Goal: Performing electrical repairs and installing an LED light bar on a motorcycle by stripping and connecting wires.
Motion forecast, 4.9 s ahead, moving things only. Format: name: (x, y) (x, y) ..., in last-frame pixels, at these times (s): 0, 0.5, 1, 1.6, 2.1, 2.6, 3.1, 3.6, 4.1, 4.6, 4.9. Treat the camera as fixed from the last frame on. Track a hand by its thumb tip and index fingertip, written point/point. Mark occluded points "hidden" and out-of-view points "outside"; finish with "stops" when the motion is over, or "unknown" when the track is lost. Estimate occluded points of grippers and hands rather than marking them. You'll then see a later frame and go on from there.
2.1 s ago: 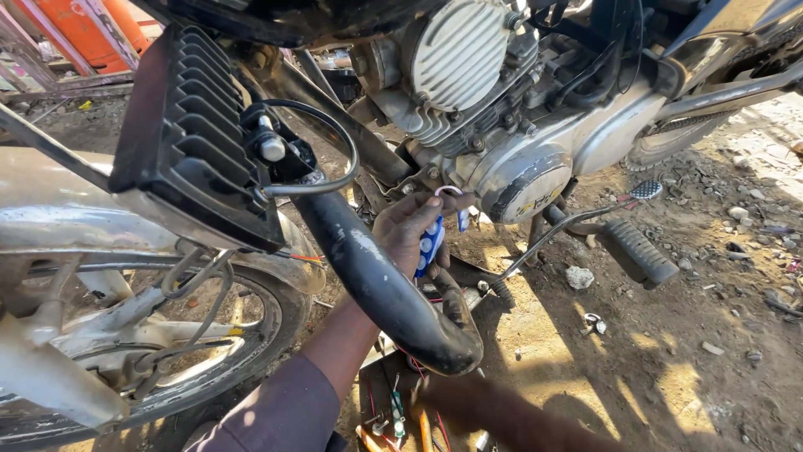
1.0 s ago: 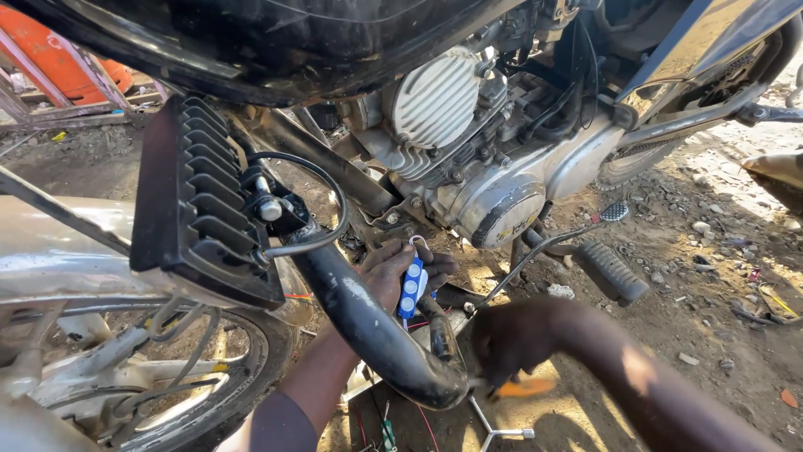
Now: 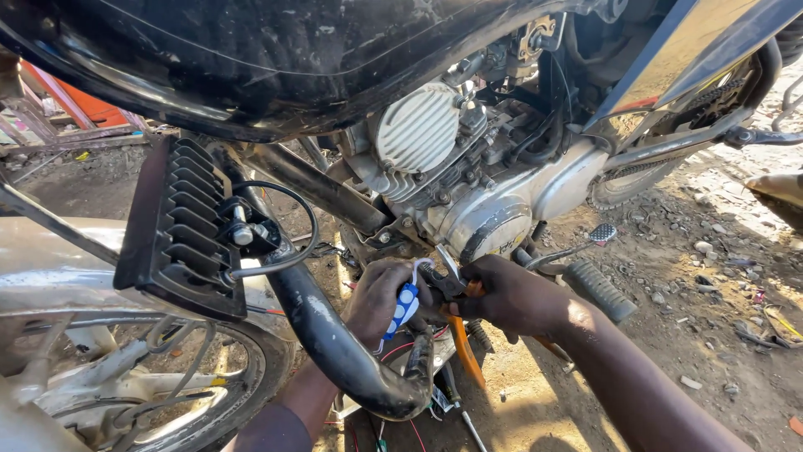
orange-handled pliers: (467, 301) (468, 299) (446, 305) (467, 291) (497, 296) (483, 305) (479, 291) (472, 305) stops
blue LED modules with white wires: (403, 309) (405, 307) (400, 310) (397, 298) (400, 322) (388, 312) (396, 321) (391, 326) (399, 333) stops
left hand: (424, 266)/(433, 297) (439, 269)/(421, 267) (421, 270)/(426, 252) (408, 257)/(419, 234) (406, 293)/(410, 233) (387, 259)/(403, 234) (409, 271)/(423, 240) (406, 271)/(421, 250) (422, 281)/(438, 263) stops
right hand: (451, 304)/(460, 308) (455, 301)/(464, 299) (433, 308)/(438, 282) (449, 302)/(463, 308) (478, 306)/(494, 298) (458, 336)/(479, 299) (461, 314)/(479, 301) (449, 323)/(458, 322) (422, 309)/(440, 308) (439, 318)/(448, 329) (445, 319)/(454, 331)

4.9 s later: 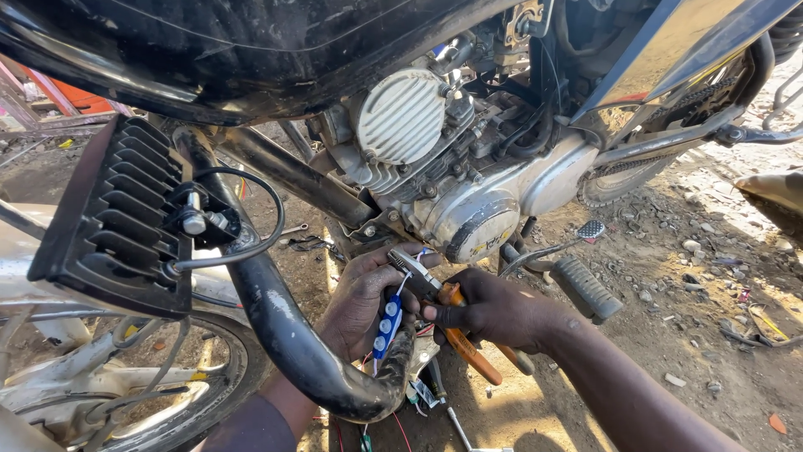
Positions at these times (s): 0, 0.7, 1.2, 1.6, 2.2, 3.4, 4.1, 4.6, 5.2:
orange-handled pliers: (447, 296) (435, 295) (431, 294) (446, 298) (448, 297) (444, 288) (435, 280) (439, 285) (435, 292)
blue LED modules with white wires: (386, 326) (380, 318) (378, 317) (386, 317) (386, 318) (393, 300) hidden hidden (366, 312)
left hand: (407, 277)/(427, 254) (398, 271)/(415, 247) (392, 260)/(412, 238) (399, 263)/(419, 231) (402, 263)/(420, 232) (402, 252)/(401, 258) (397, 246)/(399, 242) (408, 255)/(410, 270) (401, 258)/(406, 270)
right hand: (430, 315)/(439, 326) (400, 311)/(425, 331) (390, 319)/(402, 314) (411, 312)/(424, 327) (413, 312)/(434, 351) (417, 311)/(430, 333) (404, 296)/(423, 289) (409, 298)/(425, 295) (405, 305)/(409, 303)

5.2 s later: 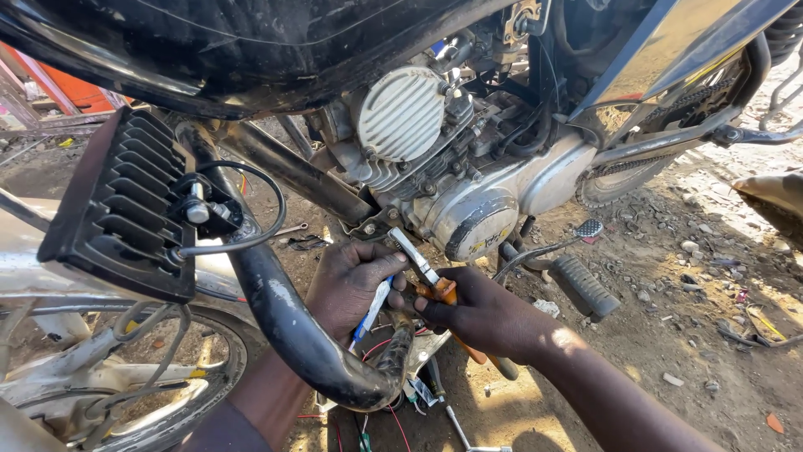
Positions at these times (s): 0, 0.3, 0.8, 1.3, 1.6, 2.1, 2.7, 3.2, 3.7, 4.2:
orange-handled pliers: (442, 290) (441, 291) (448, 283) (447, 288) (437, 281) (435, 281) (448, 277) (442, 278) (446, 278) (455, 277)
blue LED modules with white wires: (373, 310) (360, 329) hidden hidden hidden (359, 307) (364, 311) (368, 315) (377, 314) (385, 313)
left hand: (407, 256)/(413, 268) (402, 263)/(405, 272) (404, 255)/(408, 263) (407, 260)/(401, 272) (398, 248)/(403, 266) (396, 249)/(391, 263) (417, 256)/(413, 261) (399, 249)/(395, 263) (412, 250)/(406, 259) (409, 251)/(410, 249)
right hand: (412, 304)/(415, 301) (418, 308)/(425, 298) (424, 296)/(437, 289) (413, 299)/(436, 316) (415, 292)/(424, 296) (430, 292)/(430, 286) (447, 289)/(447, 291) (434, 285)/(431, 277) (444, 299)/(433, 291) (440, 297)/(445, 283)

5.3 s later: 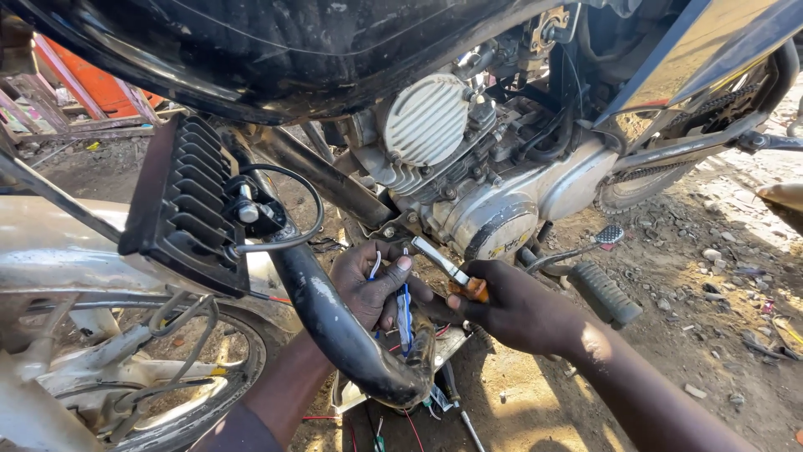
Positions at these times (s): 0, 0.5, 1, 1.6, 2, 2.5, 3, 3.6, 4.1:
orange-handled pliers: (474, 289) (474, 285) (469, 285) (466, 293) (462, 296) (458, 294) (454, 292) (464, 300) (451, 293)
blue LED modules with white wires: (404, 316) (407, 315) (404, 309) (406, 332) (403, 332) (409, 338) (399, 345) (395, 338) (391, 332)
left hand: (412, 257)/(411, 263) (409, 252)/(411, 259) (404, 247)/(406, 258) (417, 275)/(420, 276) (415, 270)/(417, 272) (413, 268)/(417, 291) (412, 262)/(411, 297) (422, 278)/(424, 312) (410, 271)/(420, 308)
right hand: (463, 304)/(462, 279) (460, 295)/(461, 277) (452, 291)/(453, 287) (434, 306)/(453, 285) (441, 315)/(451, 288) (439, 307)/(452, 288) (439, 306)/(447, 291) (445, 311)/(452, 307) (438, 307)/(449, 280)

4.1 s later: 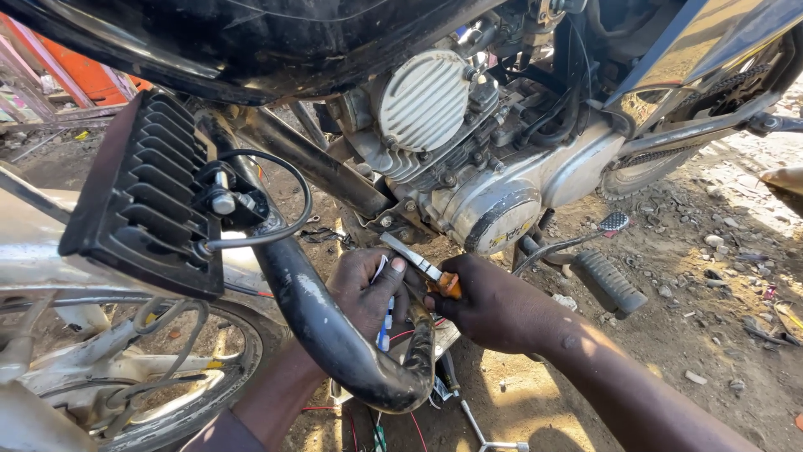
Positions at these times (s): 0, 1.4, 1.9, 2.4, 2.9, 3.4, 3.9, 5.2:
orange-handled pliers: (448, 285) (466, 277) (463, 281) (456, 284) (453, 287) (448, 287) (462, 286) (451, 289)
blue LED modules with white wires: (385, 326) (406, 303) (397, 314) (399, 316) hidden hidden hidden hidden
left hand: (405, 263)/(416, 302) (406, 260)/(417, 251) (413, 253)/(408, 255) (415, 256)/(411, 261) (406, 256)/(407, 283) (407, 258)/(407, 287) (419, 253)/(426, 282) (413, 261)/(417, 293)
right hand: (434, 301)/(446, 271) (450, 284)/(454, 285) (443, 284)/(444, 277) (437, 291)/(442, 284) (435, 299)/(443, 292) (430, 300)/(439, 286) (424, 307)/(435, 309) (430, 296)/(437, 290)

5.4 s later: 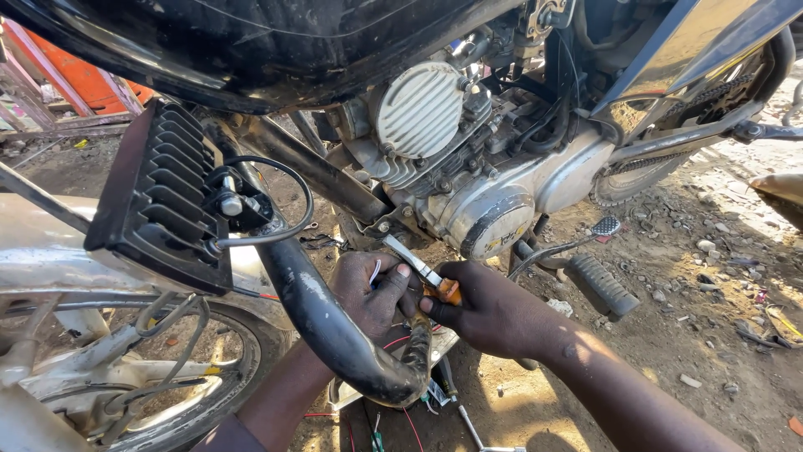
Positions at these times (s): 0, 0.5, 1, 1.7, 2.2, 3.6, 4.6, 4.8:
left hand: (409, 263)/(415, 296) (405, 252)/(419, 280) (409, 247)/(426, 277) (401, 254)/(407, 243) (382, 244)/(383, 251) (398, 249)/(405, 257) (400, 248)/(402, 275) (405, 249)/(398, 286)
right hand: (426, 300)/(433, 296) (428, 295)/(442, 271) (426, 292)/(428, 308) (425, 306)/(450, 278) (415, 310)/(427, 307) (422, 287)/(439, 284) (425, 300)/(420, 284) (437, 303)/(436, 274)

